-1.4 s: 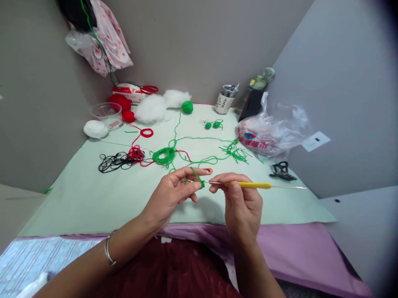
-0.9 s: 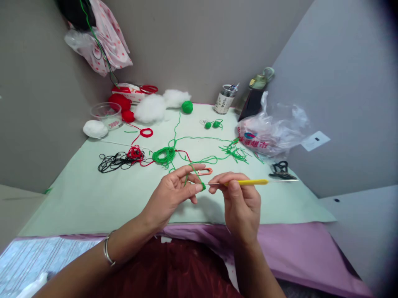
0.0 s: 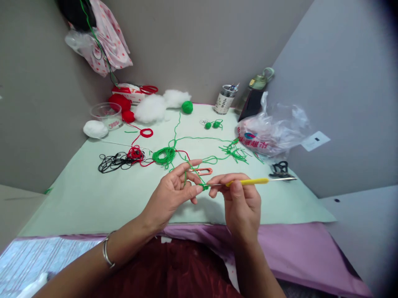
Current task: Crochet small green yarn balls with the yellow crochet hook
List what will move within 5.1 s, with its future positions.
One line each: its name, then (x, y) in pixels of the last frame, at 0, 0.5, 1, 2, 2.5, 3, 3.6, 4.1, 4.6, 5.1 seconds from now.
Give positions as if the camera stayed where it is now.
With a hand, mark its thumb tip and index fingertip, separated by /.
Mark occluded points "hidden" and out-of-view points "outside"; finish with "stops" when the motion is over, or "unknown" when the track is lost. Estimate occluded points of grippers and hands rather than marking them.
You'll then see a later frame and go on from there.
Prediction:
yellow crochet hook: (250, 182) (221, 225) (246, 197) (256, 191) (228, 219) (243, 197) (244, 187) (247, 179) (230, 213) (242, 194)
left hand: (207, 186)/(202, 161) (207, 187)/(202, 163) (212, 186)/(208, 165) (205, 185)/(208, 172) (206, 182)/(209, 169) (208, 182)/(209, 167) (208, 184)/(208, 170) (205, 183)/(208, 173) (207, 184)/(205, 166) (209, 182)/(210, 168)
right hand: (233, 180)/(221, 183) (205, 196)/(197, 188) (214, 185)/(206, 179) (229, 185)/(216, 183) (212, 191)/(202, 186) (213, 185)/(204, 181) (218, 178)/(209, 177) (230, 178)/(218, 179) (208, 194)/(199, 186) (215, 182)/(206, 178)

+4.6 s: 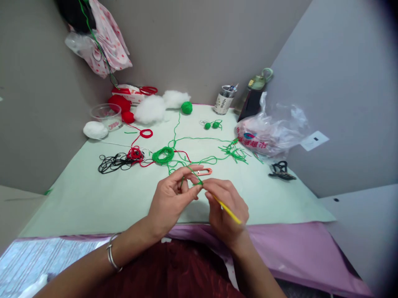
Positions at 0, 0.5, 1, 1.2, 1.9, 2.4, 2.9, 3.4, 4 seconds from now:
yellow crochet hook: (229, 213) (241, 194) (241, 186) (245, 188) (247, 182) (250, 185) (248, 185) (250, 202) (246, 208)
left hand: (206, 184)/(205, 167) (208, 183)/(209, 168) (206, 181)/(207, 170) (207, 183)/(208, 167) (204, 184)/(209, 173) (205, 185)/(203, 182) (206, 186)/(204, 183) (205, 184)/(206, 176) (205, 182)/(208, 174)
right hand: (207, 194)/(198, 186) (214, 183)/(205, 179) (220, 178)/(210, 177) (218, 180)/(210, 178) (228, 178)/(219, 179) (226, 181)/(216, 181) (225, 181)/(216, 182) (221, 188)/(211, 186) (217, 193)/(208, 187)

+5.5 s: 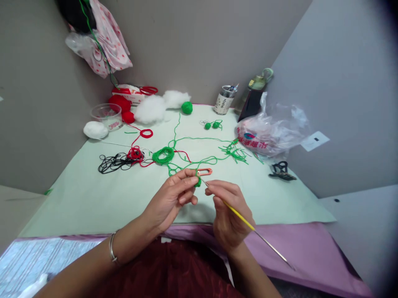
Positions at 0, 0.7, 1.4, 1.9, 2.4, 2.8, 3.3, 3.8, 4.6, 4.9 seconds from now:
yellow crochet hook: (241, 218) (246, 200) (243, 180) (255, 199) (252, 185) (228, 213) (247, 184) (248, 178) (221, 223) (253, 186)
small green crochet piece: (198, 182) (205, 184) (207, 187) (203, 188) (204, 184) (202, 181) (206, 183) (207, 186) (201, 182) (203, 183)
left hand: (202, 177)/(199, 178) (209, 182)/(210, 179) (212, 187)/(201, 159) (206, 187)/(199, 158) (208, 180)/(206, 165) (208, 179)/(210, 168) (209, 183)/(210, 170) (208, 183)/(210, 171) (207, 182)/(209, 166) (206, 181)/(207, 164)
right hand: (215, 195)/(208, 189) (221, 188)/(213, 183) (232, 177)/(221, 180) (227, 190)/(215, 188) (228, 182)/(217, 181) (212, 189)/(205, 183) (225, 178)/(215, 177) (233, 176)/(221, 179) (209, 193)/(200, 185) (229, 180)/(220, 180)

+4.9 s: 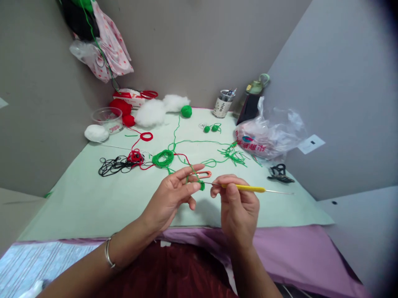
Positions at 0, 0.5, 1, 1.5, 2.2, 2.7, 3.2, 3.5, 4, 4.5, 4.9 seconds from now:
yellow crochet hook: (249, 189) (232, 203) (237, 193) (242, 179) (242, 183) (253, 198) (255, 196) (239, 200) (241, 190) (252, 195) (248, 203)
left hand: (205, 183)/(206, 167) (204, 181)/(207, 172) (207, 186)/(207, 169) (206, 190)/(211, 177) (205, 186)/(207, 173) (203, 186)/(205, 173) (204, 183)/(207, 170) (208, 188)/(206, 168) (206, 185)/(208, 172) stops
right hand: (227, 183)/(218, 183) (213, 188)/(205, 184) (213, 185)/(204, 183) (229, 178)/(220, 182) (225, 180)/(213, 182) (223, 190)/(212, 188) (224, 187)/(214, 183) (210, 189)/(202, 183) (218, 181)/(209, 180) (223, 188)/(211, 186) (218, 190)/(208, 184)

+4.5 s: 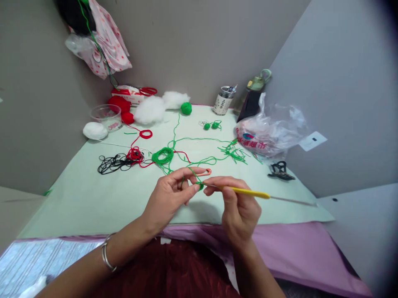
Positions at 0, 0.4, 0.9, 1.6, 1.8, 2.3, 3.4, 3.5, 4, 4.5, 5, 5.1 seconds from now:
yellow crochet hook: (252, 193) (248, 200) (231, 206) (242, 186) (240, 175) (230, 187) (191, 231) (226, 205) (217, 195) (236, 170) (258, 202) (250, 210)
small green crochet piece: (201, 185) (198, 182) (201, 185) (201, 186) (195, 182) (196, 182) (175, 183) (178, 180) (188, 178) (198, 177) (203, 186) (202, 185)
left hand: (203, 184)/(206, 171) (203, 180)/(207, 169) (204, 181)/(207, 171) (205, 183)/(208, 168) (200, 182)/(206, 171) (198, 182)/(198, 167) (183, 183)/(188, 166) (182, 179)/(188, 166) (190, 172)/(193, 162) (201, 175)/(202, 165) (205, 184)/(206, 171) (204, 185)/(203, 168)
right hand: (223, 186)/(212, 183) (218, 187)/(209, 182) (212, 187)/(205, 180) (218, 180)/(209, 179) (228, 173)/(217, 178) (207, 180)/(199, 178) (187, 197)/(173, 190) (199, 188)/(185, 183) (199, 179)/(190, 172) (217, 169)/(207, 169) (226, 190)/(213, 187) (212, 195)/(201, 189)

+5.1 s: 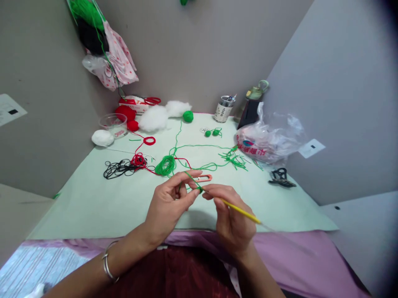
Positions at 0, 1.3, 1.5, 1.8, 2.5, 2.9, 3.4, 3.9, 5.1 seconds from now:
yellow crochet hook: (245, 214) (242, 185) (246, 191) (211, 226) (228, 212) (241, 189) (248, 211) (242, 195) (249, 209)
right hand: (211, 199)/(200, 193) (225, 184)/(213, 185) (226, 188)/(214, 188) (203, 201)/(195, 192) (210, 194)/(204, 187) (220, 185)/(211, 185) (215, 199)/(205, 192) (219, 188)/(209, 187) (220, 199)/(210, 195)

